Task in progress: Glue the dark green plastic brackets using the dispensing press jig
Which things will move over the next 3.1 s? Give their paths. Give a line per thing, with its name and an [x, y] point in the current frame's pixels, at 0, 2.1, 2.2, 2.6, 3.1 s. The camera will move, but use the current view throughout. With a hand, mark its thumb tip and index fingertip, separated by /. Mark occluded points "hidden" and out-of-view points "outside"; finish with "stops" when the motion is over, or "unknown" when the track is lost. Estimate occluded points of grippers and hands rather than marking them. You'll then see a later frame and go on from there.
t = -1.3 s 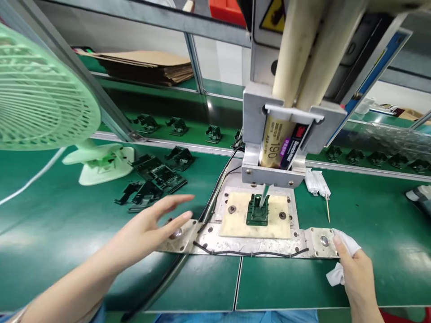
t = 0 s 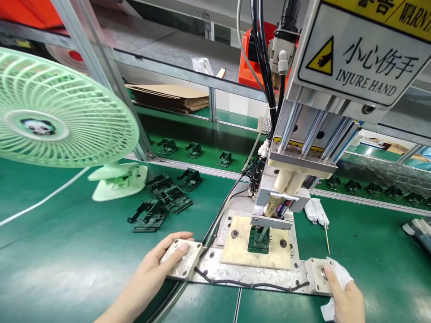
left hand: [189, 240]/[190, 236] [193, 243]/[191, 240] [193, 243]/[191, 240] [195, 243]/[190, 239] [237, 246]/[233, 210]
right hand: [324, 265]/[328, 280] [330, 269]/[336, 269] [330, 269]/[336, 269] [331, 268]/[336, 267] [330, 269]/[335, 271]

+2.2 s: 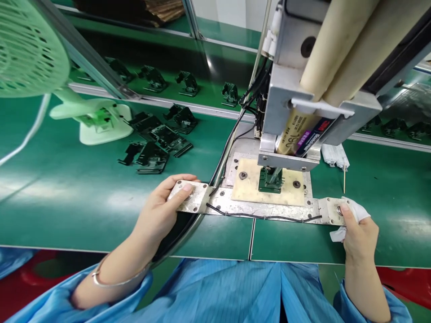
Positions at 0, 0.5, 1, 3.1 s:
white wiping cloth: [353, 216] [354, 215] [353, 216] outside
dark green plastic bracket: [271, 179] [271, 179] [271, 179] [274, 267]
left hand: [194, 183]/[195, 179] [196, 183]/[193, 179] [242, 186]/[233, 149] [274, 298]/[265, 243]
right hand: [339, 205]/[343, 204] [341, 205]/[344, 203] [340, 206]/[343, 206] [279, 321]/outside

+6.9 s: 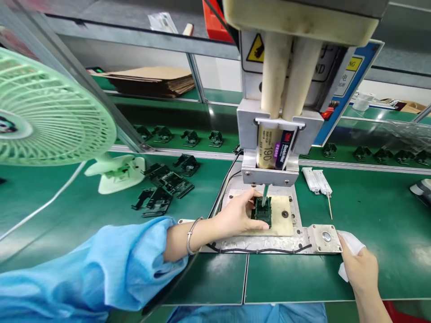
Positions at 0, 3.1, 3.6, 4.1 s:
white wiping cloth: [351, 249] hidden hidden [344, 244]
left hand: [268, 226]/[261, 203] [216, 194]/[216, 192] [221, 195]/[219, 195] [219, 194]/[218, 195]

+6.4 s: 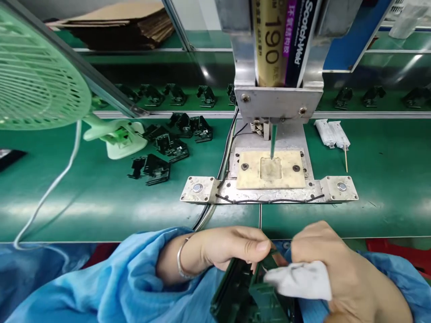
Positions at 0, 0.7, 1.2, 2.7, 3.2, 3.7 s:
white wiping cloth: [301, 280] [341, 257] [294, 272] [363, 195] [357, 193] [357, 193]
dark green plastic bracket: [251, 293] [271, 276] [283, 244] hidden hidden hidden
left hand: [270, 249]/[271, 280] outside/[286, 254] [272, 295]/[262, 218] unknown
right hand: outside/[316, 287] [359, 311]/[323, 258] [283, 262]/[290, 276] [351, 187]/[346, 192] [347, 186]/[342, 198] [349, 183]/[344, 197]

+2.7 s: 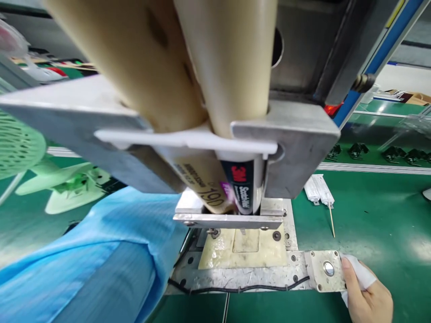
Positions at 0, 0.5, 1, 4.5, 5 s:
white wiping cloth: [359, 275] [352, 269] [351, 269] [337, 261] [337, 252]
dark green plastic bracket: hidden hidden [162, 175] [247, 237] [247, 237]
right hand: [343, 264]/[339, 266] [339, 259]/[336, 271] [341, 256]/[338, 271] [323, 247]/[322, 237] [320, 242]/[320, 237]

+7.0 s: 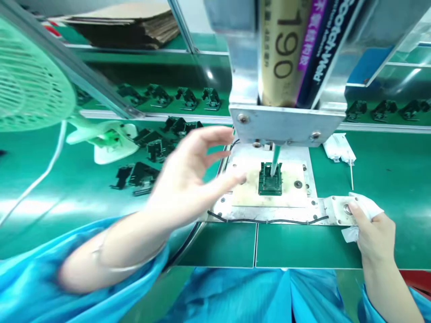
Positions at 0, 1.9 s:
white wiping cloth: [362, 213] outside
dark green plastic bracket: [270, 179] [249, 308]
left hand: [239, 165]/[223, 132] outside/[228, 283]
right hand: [349, 201]/[352, 201] [310, 309]/[319, 316]

